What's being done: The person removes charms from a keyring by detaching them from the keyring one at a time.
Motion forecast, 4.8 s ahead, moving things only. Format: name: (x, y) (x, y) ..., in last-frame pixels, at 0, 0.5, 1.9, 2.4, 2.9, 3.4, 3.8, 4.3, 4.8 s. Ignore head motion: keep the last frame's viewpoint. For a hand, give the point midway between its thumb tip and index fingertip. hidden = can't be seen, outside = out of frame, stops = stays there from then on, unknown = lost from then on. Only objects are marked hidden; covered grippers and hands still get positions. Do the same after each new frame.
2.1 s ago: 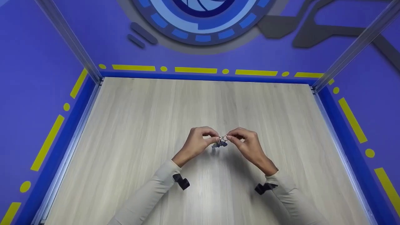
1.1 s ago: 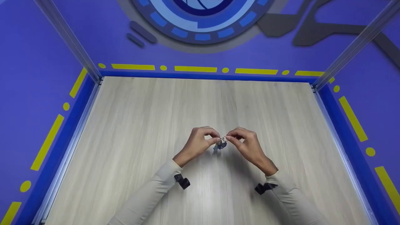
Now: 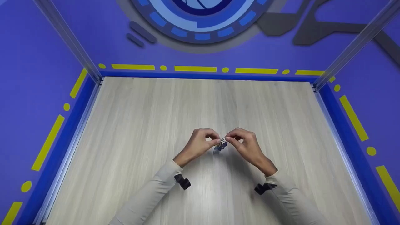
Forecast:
right hand: (228, 141) (228, 141) (228, 140) (228, 140) (228, 140) (231, 140) (227, 139) (225, 132) (226, 130)

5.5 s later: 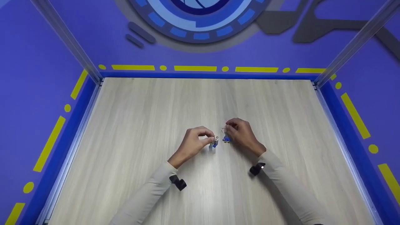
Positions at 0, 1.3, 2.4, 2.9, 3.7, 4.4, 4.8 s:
right hand: (228, 128) (222, 144) (223, 143) (223, 142) stops

